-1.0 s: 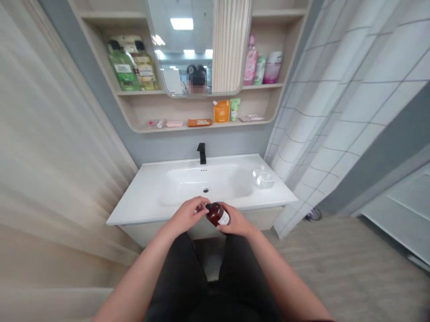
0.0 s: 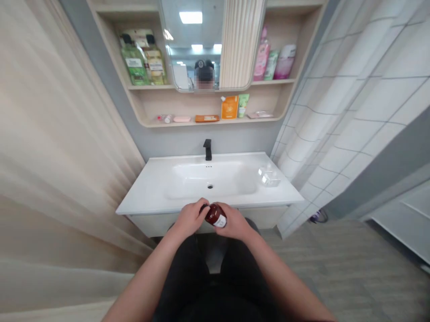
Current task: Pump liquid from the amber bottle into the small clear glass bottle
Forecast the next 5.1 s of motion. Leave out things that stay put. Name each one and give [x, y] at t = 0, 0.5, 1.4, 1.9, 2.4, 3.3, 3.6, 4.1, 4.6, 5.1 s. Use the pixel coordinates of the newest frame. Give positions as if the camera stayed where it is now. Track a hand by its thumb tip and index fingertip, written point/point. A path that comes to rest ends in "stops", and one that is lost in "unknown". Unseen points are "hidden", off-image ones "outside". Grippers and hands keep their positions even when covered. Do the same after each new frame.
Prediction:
amber bottle with white label: [216, 216] [269, 190] [285, 185] stops
small black bottle cap: [208, 208] [160, 195] [151, 191] stops
small clear glass bottle: [272, 181] hidden hidden [271, 178] [224, 194] [215, 214] stops
white pump head with tube: hidden hidden hidden hidden [224, 184] [211, 203] stops
left hand: [209, 208]/[209, 209] [165, 195]/[161, 193] [154, 192]/[150, 189] [151, 192]/[147, 187] [217, 205]/[211, 184] [211, 208]/[215, 197] [217, 209]/[216, 205] [210, 210]/[206, 190] [215, 214]/[211, 191] [215, 214]/[212, 192]
right hand: [216, 228]/[211, 206] [261, 191]/[273, 182] [271, 170]/[275, 166] [267, 172]/[271, 170] [226, 187]/[228, 186] [211, 222]/[213, 201] [210, 223]/[212, 202] [212, 221]/[215, 200] [211, 224]/[214, 203] [211, 224]/[214, 203]

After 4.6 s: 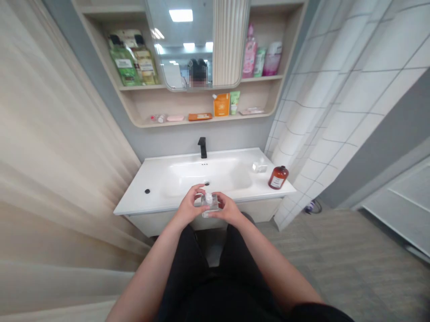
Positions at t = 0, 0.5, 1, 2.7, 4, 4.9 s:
small clear glass bottle: [210, 205] [210, 206] [210, 206] [212, 202] [192, 205] [141, 198]
white pump head with tube: [208, 198] [208, 197] [206, 196] hidden [137, 194] [137, 194]
right hand: [207, 217]/[210, 197] [207, 217]/[210, 198] [207, 217]/[209, 198] [209, 213]/[212, 196] [192, 216]/[193, 196] [267, 191]/[274, 192]

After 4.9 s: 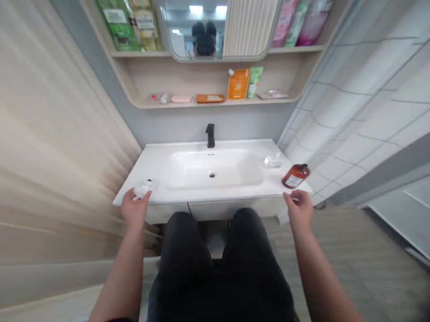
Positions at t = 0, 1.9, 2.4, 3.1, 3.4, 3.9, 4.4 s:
amber bottle with white label: [296, 176] [217, 169] [214, 170] stops
small clear glass bottle: [142, 191] [197, 165] [199, 167] [200, 170] stops
left hand: [151, 191]/[135, 189] [200, 171]/[195, 160] [200, 173]/[196, 162] [199, 175]/[201, 163] stops
right hand: [284, 192]/[291, 193] [214, 177]/[215, 164] [214, 179]/[213, 165] [215, 180]/[212, 167] stops

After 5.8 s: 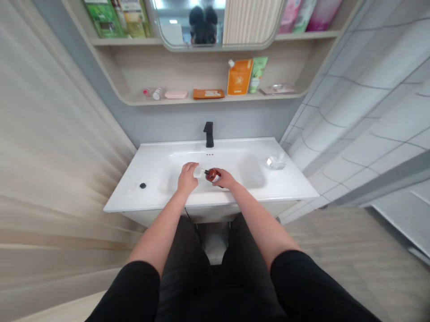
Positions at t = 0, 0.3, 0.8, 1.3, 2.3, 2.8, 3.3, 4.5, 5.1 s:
amber bottle with white label: [212, 175] [213, 175] [213, 175] [213, 176] [213, 176] [213, 176] [215, 170] [223, 165] [224, 165]
small clear glass bottle: [199, 172] [199, 173] [199, 173] [200, 173] [201, 172] [201, 172] [205, 162] [222, 149] [220, 148]
left hand: [192, 178]/[200, 164] [193, 178]/[200, 164] [192, 178]/[200, 165] [193, 179]/[202, 164] [194, 179]/[203, 164] [194, 177]/[204, 164] [197, 169]/[209, 157] [212, 156]/[224, 154] [211, 157]/[225, 152]
right hand: [214, 183]/[210, 171] [214, 184]/[210, 171] [214, 184]/[210, 171] [213, 184]/[209, 172] [213, 185]/[210, 171] [212, 185]/[209, 170] [210, 180]/[212, 165] [214, 173]/[222, 157] [215, 173]/[223, 157]

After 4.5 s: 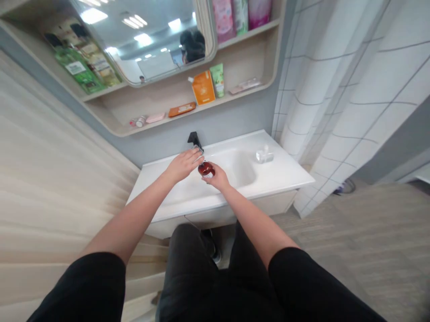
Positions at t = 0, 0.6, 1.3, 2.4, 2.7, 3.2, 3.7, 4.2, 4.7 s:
amber bottle with white label: [206, 170] [207, 170] [224, 165] [278, 164] stops
small clear glass bottle: [200, 156] [198, 155] [184, 185] [189, 186] [194, 188] [199, 186] stops
white pump head with tube: hidden hidden hidden hidden hidden hidden [131, 208] [169, 185] [189, 182]
left hand: [192, 164]/[204, 160] [192, 165]/[204, 157] [190, 189]/[182, 183] [193, 191]/[186, 180] [194, 194]/[190, 181] [176, 189]/[175, 181] [137, 207]/[133, 207] [178, 183]/[179, 184] [194, 183]/[194, 181]
right hand: [202, 178]/[207, 162] [202, 178]/[207, 162] [218, 171]/[228, 157] [256, 171]/[263, 163] [195, 195]/[195, 179] [198, 192]/[201, 180] [196, 192]/[200, 179] stops

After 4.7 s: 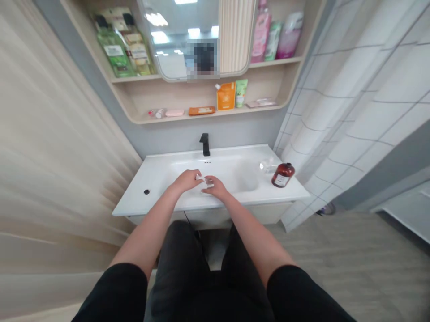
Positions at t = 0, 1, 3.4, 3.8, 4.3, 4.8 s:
small clear glass bottle: [206, 186] [205, 184] hidden [148, 173] stops
small clear glass bottle: [267, 167] [267, 167] [267, 167] [267, 167] [268, 165] [249, 161]
white pump head with tube: [200, 178] [201, 178] hidden [144, 167] stops
left hand: [202, 180]/[202, 178] [199, 184]/[203, 173] [154, 171]/[136, 166] [196, 189]/[192, 182] [195, 190]/[193, 188] [196, 191]/[193, 187]
right hand: [201, 192]/[203, 179] [201, 192]/[203, 180] [203, 185]/[204, 182] [210, 178]/[210, 175] [260, 143]/[264, 139] [245, 149]/[251, 148]

